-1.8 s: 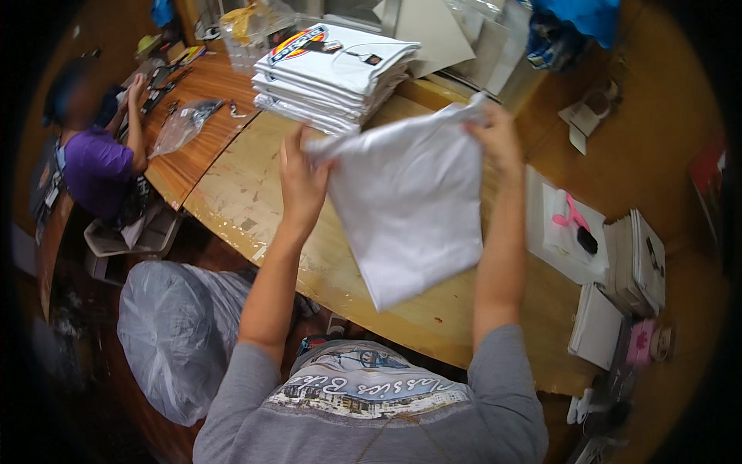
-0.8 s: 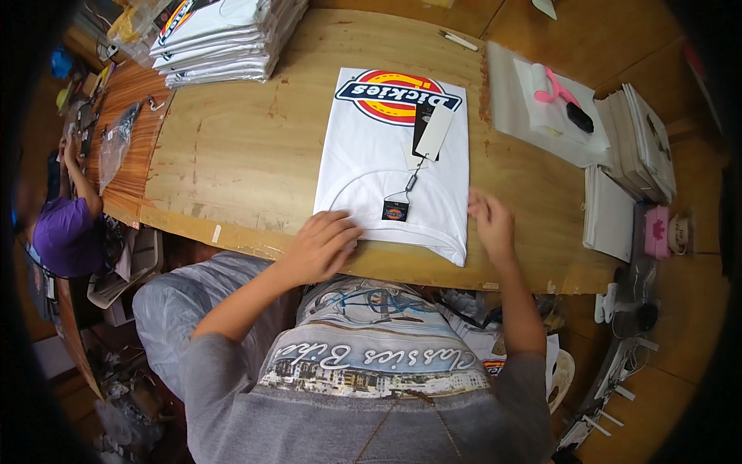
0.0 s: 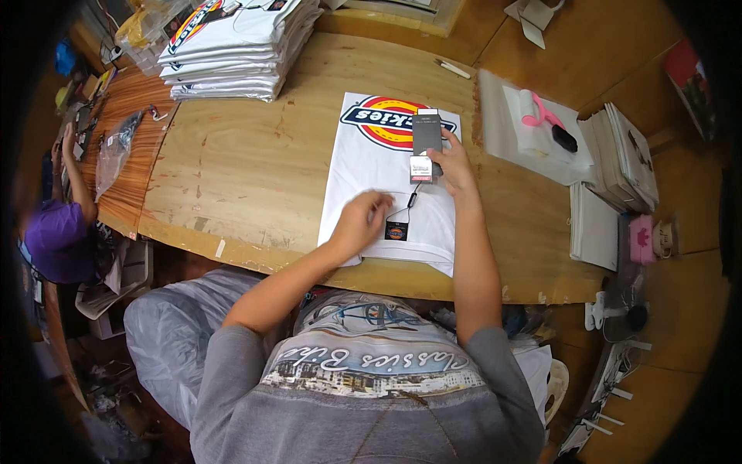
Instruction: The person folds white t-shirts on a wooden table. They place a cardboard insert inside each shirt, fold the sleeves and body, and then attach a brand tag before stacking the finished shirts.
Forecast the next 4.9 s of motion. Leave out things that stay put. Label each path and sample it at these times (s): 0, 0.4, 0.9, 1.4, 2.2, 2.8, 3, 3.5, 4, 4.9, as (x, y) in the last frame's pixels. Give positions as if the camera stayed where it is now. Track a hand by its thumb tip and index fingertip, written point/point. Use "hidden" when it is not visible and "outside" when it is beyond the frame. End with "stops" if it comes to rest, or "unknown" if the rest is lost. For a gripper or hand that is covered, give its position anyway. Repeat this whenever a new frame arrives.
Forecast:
bunch of brand hang tags: (427, 146) (441, 149) (436, 147) (429, 150) (438, 138) (396, 125) (393, 128) (407, 137) (414, 125) (420, 127)
left hand: (384, 209)/(387, 204) (406, 169)/(401, 173) (408, 157)/(405, 159) (405, 160)/(404, 162) (390, 135)/(399, 143) (397, 139)/(405, 134) (398, 141)/(406, 133) (408, 145)/(406, 133) (406, 128)/(406, 126) (415, 124)/(403, 120)
right hand: (424, 151)/(435, 128) (440, 150)/(437, 138) (431, 143)/(422, 140) (436, 138)/(422, 137) (416, 140)/(422, 131) (419, 155)/(423, 153) (402, 175)/(403, 177) (425, 153)/(425, 152) (419, 144)/(424, 132) (416, 141)/(416, 135)

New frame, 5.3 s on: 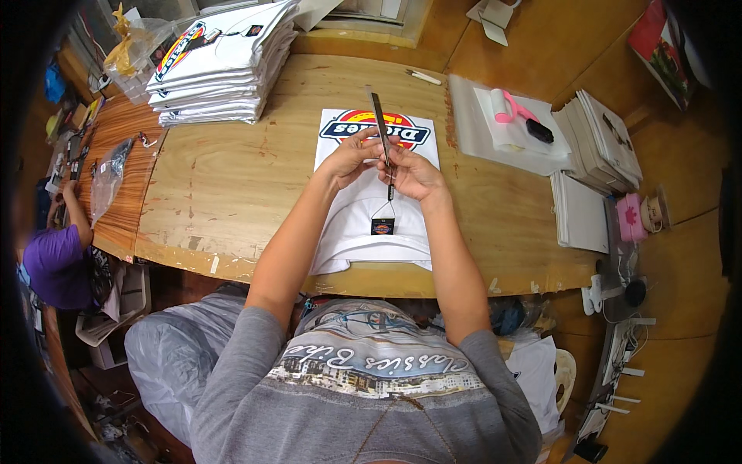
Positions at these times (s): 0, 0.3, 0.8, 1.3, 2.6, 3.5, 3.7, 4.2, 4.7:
bunch of brand hang tags: (381, 130) (381, 125) (384, 127) (394, 135) (382, 147) (386, 154) stops
left hand: (382, 147)/(381, 132) (387, 143)/(378, 130) (398, 137)/(377, 129) (384, 171)/(362, 157) (378, 184)/(384, 169) (389, 172)/(378, 147) (386, 189)/(392, 165) (350, 290)/(359, 260) (323, 260)/(299, 246)
right hand: (394, 149)/(385, 145) (407, 146)/(399, 144) (385, 153)/(385, 148) (388, 152)/(391, 146) (395, 186)/(391, 181) (387, 271)/(378, 247) (389, 276)/(378, 253) (414, 281)/(406, 262) (434, 276)/(426, 262)

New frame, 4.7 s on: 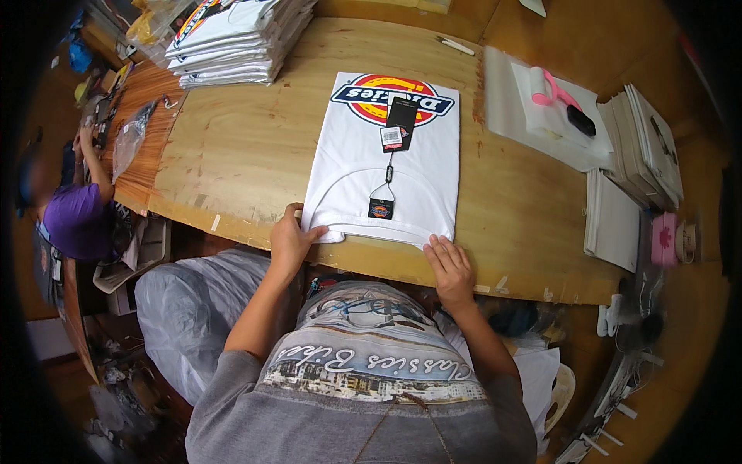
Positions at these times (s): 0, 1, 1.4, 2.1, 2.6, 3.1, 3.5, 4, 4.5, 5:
white logo t-shirt: (385, 159) (396, 92) outside (234, 1) stops
bunch of brand hang tags: (399, 124) (385, 50) outside hidden hidden hidden hidden hidden hidden hidden
white logo t-shirt: hidden hidden hidden (494, 409) (480, 386) (487, 399) outside outside outside (416, 454)
left hand: (322, 229)/(301, 212) (418, 265)/(410, 243) (279, 213)/(271, 212) (320, 232)/(315, 223) (394, 388)/(403, 388) (423, 393)/(428, 395) (497, 462)/outside (423, 463)/outside outside/(504, 461) (503, 334)/(516, 326)
right hand: (436, 264)/(430, 246) (457, 161)/(470, 140) outside (495, 284)/(504, 276) (413, 371)/(414, 375) (420, 375)/(415, 377) outside outside (382, 437)/(386, 441) outside

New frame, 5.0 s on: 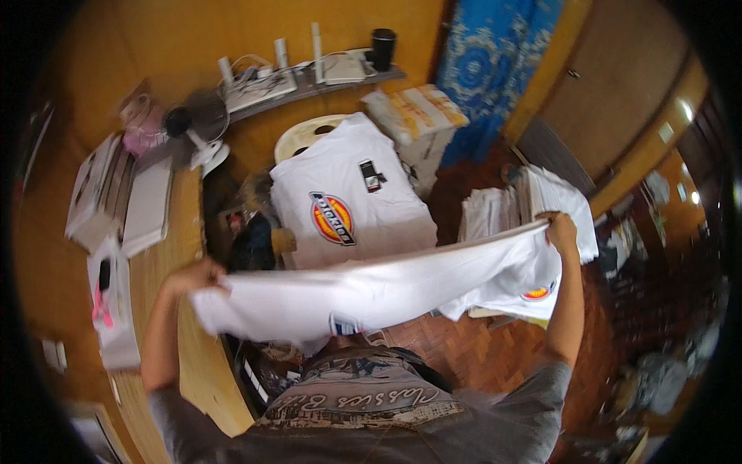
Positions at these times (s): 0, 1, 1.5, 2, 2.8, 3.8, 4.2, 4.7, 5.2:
white logo t-shirt: (371, 296) (339, 286) (258, 411) (185, 438) (194, 399) (219, 396) (217, 393) (224, 391) (230, 385)
left hand: (226, 297)/(217, 288) (178, 390)/(171, 388) unknown
right hand: (551, 223)/(540, 217) (494, 75)/(496, 71) (276, 34)/(268, 31) (56, 144)/(54, 146) (201, 205)/(199, 203) (184, 240)/(182, 223) (192, 242)/(187, 233) (180, 260)/(169, 255) (126, 265)/(131, 260)

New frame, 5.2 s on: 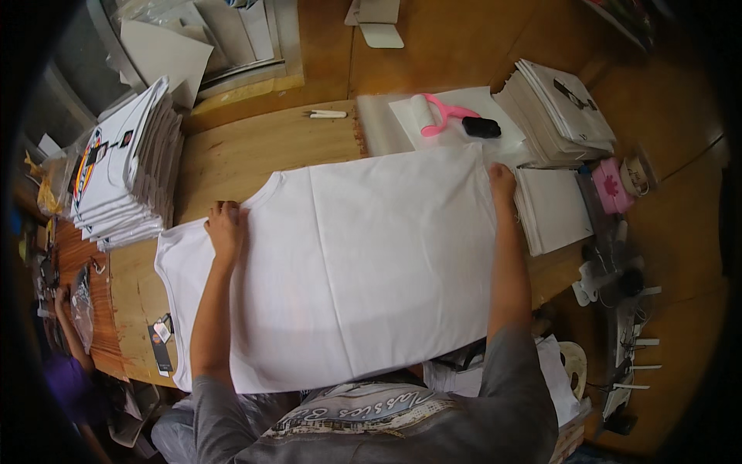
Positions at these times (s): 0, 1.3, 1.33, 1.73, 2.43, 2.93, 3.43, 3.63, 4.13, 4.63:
white logo t-shirt: (342, 273) (367, 259) stops
left hand: (245, 211)/(237, 208) (200, 290)/(187, 272) (207, 292)/(192, 273) (236, 344)/(218, 325) (384, 326)/(379, 296) unknown
right hand: (492, 165)/(494, 168) (455, 219)/(471, 200) (450, 222)/(467, 201) (499, 291)/(518, 275) (563, 153)/(559, 143) (560, 141)/(566, 139) (561, 142)/(568, 140) (561, 142)/(568, 140) (567, 138)/(568, 137) (607, 89)/(606, 88)

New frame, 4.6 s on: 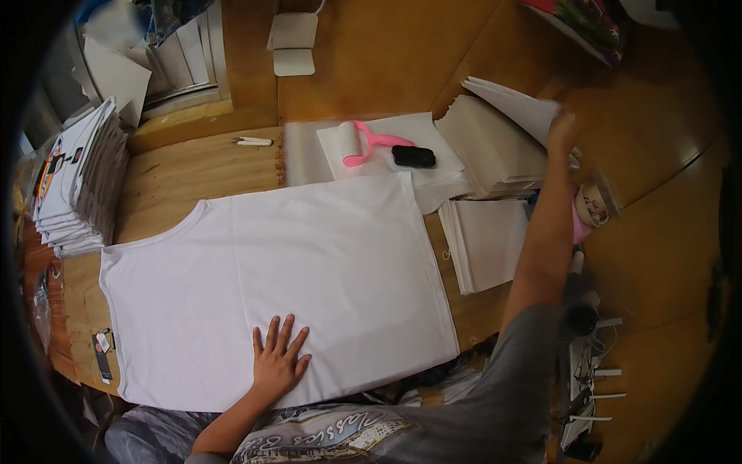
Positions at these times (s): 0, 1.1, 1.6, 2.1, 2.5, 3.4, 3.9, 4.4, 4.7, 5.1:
white logo t-shirt: (282, 290) (282, 290) (282, 290) (282, 290) (275, 286) (263, 330) (262, 335) (281, 330) stops
small pile of folded white shirts: (518, 109) (514, 126) stops
left hand: (308, 358)/(305, 331) (144, 368)/(123, 351) (167, 348)/(146, 334) (171, 344)/(153, 329) (175, 344)/(159, 327) (196, 345)/(204, 332) (210, 346)/(211, 335) stops
right hand: (557, 109)/(556, 108) (243, 306)/(245, 271) (230, 305)/(232, 272) (227, 309)/(226, 275) (222, 204)/(217, 184) (352, 221)/(341, 210) (431, 331)/(428, 317) (361, 271)/(365, 264) (440, 264)/(445, 249) (440, 290)/(448, 263)

